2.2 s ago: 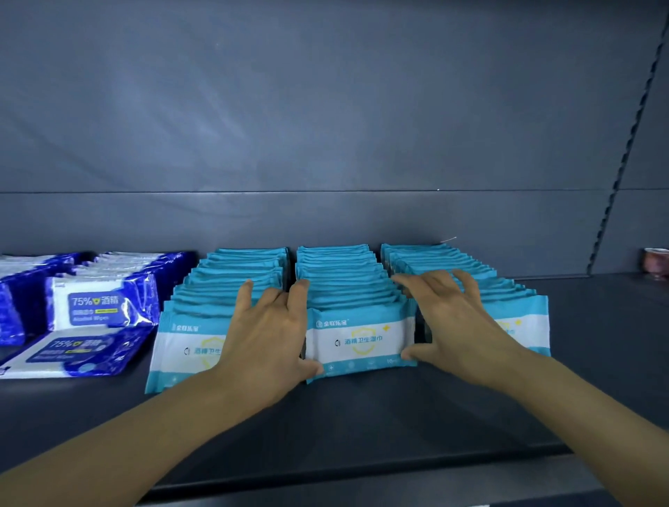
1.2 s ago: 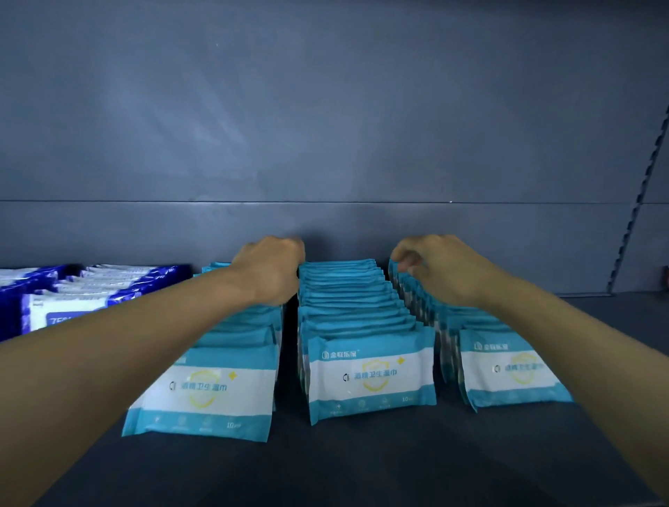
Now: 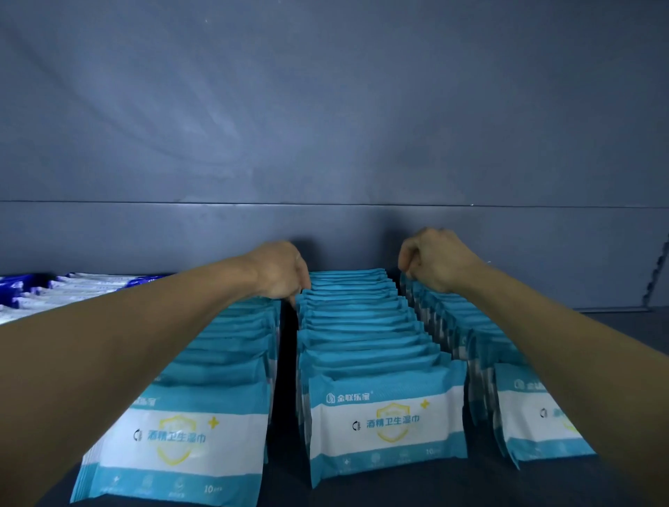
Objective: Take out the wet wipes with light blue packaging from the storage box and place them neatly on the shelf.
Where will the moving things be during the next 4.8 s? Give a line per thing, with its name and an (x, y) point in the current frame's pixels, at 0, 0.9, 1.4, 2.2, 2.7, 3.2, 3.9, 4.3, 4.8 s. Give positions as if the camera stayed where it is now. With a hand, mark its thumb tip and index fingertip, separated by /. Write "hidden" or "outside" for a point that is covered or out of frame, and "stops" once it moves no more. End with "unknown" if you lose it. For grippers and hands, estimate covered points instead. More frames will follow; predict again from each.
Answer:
left hand: (294, 289)/(307, 294) (294, 290)/(303, 293) (309, 270)/(317, 270) (349, 435)/(309, 322) (358, 440)/(317, 311) (372, 454)/(335, 326) (377, 453)/(346, 324) (378, 454)/(346, 340) (371, 455)/(352, 319)
right hand: (418, 268)/(402, 271) (391, 289)/(391, 292) (400, 268)/(389, 277) (424, 327)/(417, 331) (416, 323)/(413, 330) (421, 319)/(423, 330) (417, 329)/(423, 336) (437, 321)/(431, 332) (436, 466)/(402, 321)

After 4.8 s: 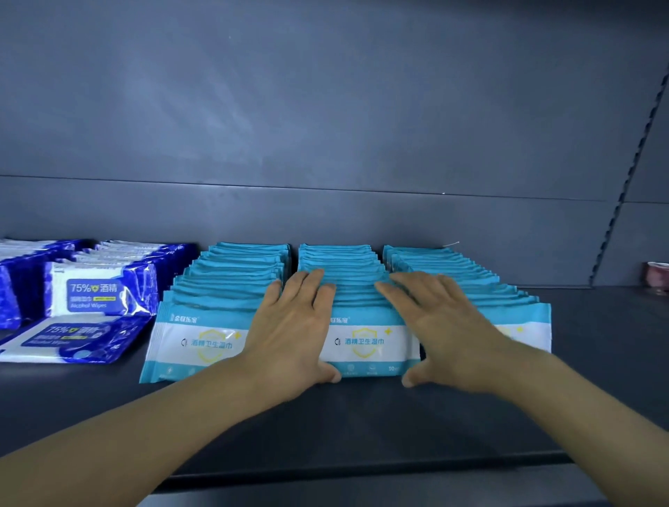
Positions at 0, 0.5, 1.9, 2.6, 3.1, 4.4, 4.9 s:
light blue wet wipes pack: (364, 341) (355, 334) stops
light blue wet wipes pack: (509, 330) (509, 330) (486, 328) (493, 332) (499, 332) stops
left hand: (349, 365)/(339, 271) (329, 347)/(325, 280) (482, 346)/(466, 283) (464, 342)/(457, 293) (496, 351)/(485, 264) (499, 348)/(480, 280) (493, 347)/(480, 279)
right hand: (394, 373)/(375, 273) (397, 386)/(389, 299) (502, 350)/(497, 277) (501, 275)/(482, 275) (491, 254)/(463, 250) (505, 287)/(500, 287) (501, 276)/(496, 281)

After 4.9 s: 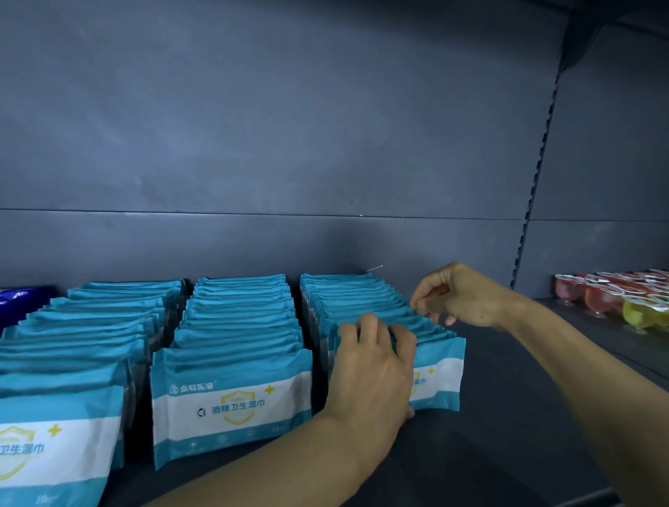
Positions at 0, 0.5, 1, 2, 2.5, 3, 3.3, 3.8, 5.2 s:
light blue wet wipes pack: (416, 376) (415, 377) (414, 376) (396, 377) (397, 381) (386, 383) stops
light blue wet wipes pack: (37, 447) (37, 447) (37, 447) (37, 447) (37, 447) (37, 447) (37, 447) (30, 439) (73, 422)
left hand: (410, 390)/(393, 312) (409, 390)/(393, 313) (406, 387)/(390, 312) (363, 404)/(347, 310) (368, 403)/(348, 313) (243, 340)/(236, 279) outside/(13, 315) outside (26, 506)/(42, 364)
right hand: (419, 304)/(414, 310) (407, 310)/(409, 308) (412, 306)/(413, 309) (427, 381)/(405, 297) (410, 400)/(408, 303) (342, 360)/(342, 285) (144, 432)/(158, 328) (73, 478)/(103, 344) (152, 283)/(148, 284)

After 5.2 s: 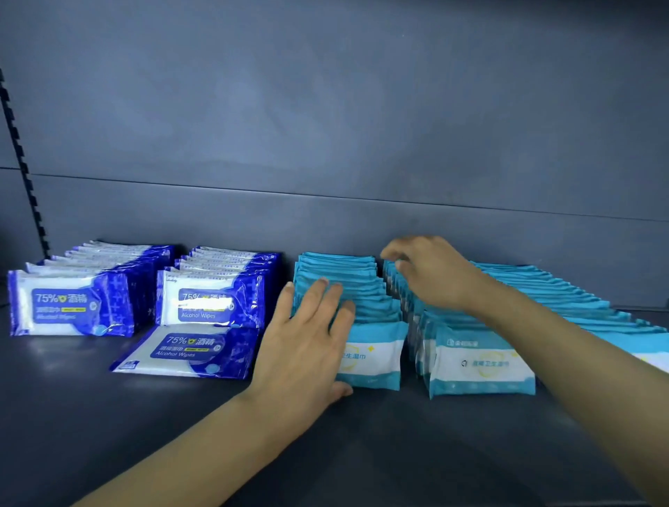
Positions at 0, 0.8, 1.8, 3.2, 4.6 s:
light blue wet wipes pack: (355, 355) (356, 359) (358, 359) (346, 352) (324, 350)
dark blue alcohol wipes pack: (190, 351) (190, 351) (190, 351) (190, 351) (175, 353)
left hand: (343, 406)/(331, 311) (340, 424)/(331, 328) (342, 424)/(331, 331) (325, 373)/(308, 276) (173, 357)/(186, 315)
right hand: (397, 259)/(384, 259) (374, 263)/(369, 265) (360, 264)/(355, 266) (375, 372)/(358, 281) (214, 343)/(233, 319)

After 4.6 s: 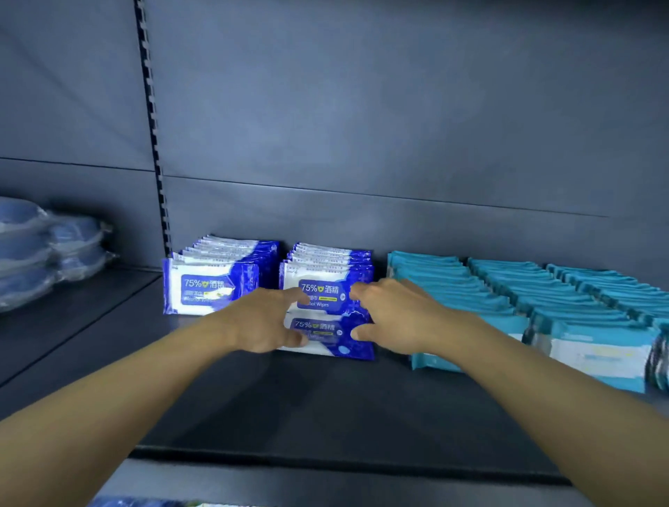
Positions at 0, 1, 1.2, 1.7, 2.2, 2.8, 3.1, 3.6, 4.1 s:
dark blue alcohol wipes pack: (322, 333) (317, 327) (317, 306) (327, 299) (327, 300) (332, 299) (333, 299) (333, 299) (324, 298)
left hand: (308, 338)/(308, 303) (294, 351)/(291, 291) (298, 315)/(293, 261) (300, 305)/(297, 238) (304, 314)/(307, 252) (320, 312)/(328, 248) (320, 312)/(332, 250) (318, 315)/(329, 249) (301, 311)/(302, 244)
right hand: (350, 327)/(362, 307) (340, 337)/(347, 301) (344, 299)/(344, 276) (349, 307)/(362, 255) (352, 308)/(360, 262) (377, 250)/(353, 252) (375, 250)/(368, 247) (376, 239)/(362, 231) (337, 287)/(333, 250)

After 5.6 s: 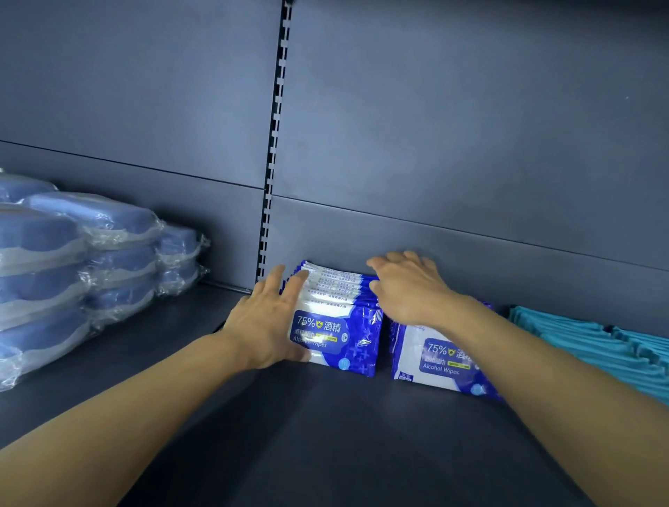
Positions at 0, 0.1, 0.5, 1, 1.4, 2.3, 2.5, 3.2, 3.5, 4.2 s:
dark blue alcohol wipes pack: (326, 336) (327, 337) (327, 333) (323, 332) (321, 339) (319, 375) (313, 372) (328, 338) (324, 330) (321, 329)
left hand: (310, 357)/(307, 265) (314, 357)/(311, 268) (314, 353)/(312, 272) (301, 354)/(301, 269) (314, 330)/(298, 264) (295, 386)/(290, 342) (287, 382)/(293, 347) (289, 355)/(290, 288) (285, 337)/(295, 275) (290, 345)/(296, 266)
right hand: (373, 282)/(369, 264) (379, 280)/(359, 270) (371, 280)/(348, 268) (344, 345)/(346, 282) (352, 319)/(361, 262) (343, 394)/(362, 358) (336, 395)/(361, 346) (371, 331)/(369, 301) (365, 340)/(369, 301) (345, 341)/(368, 275)

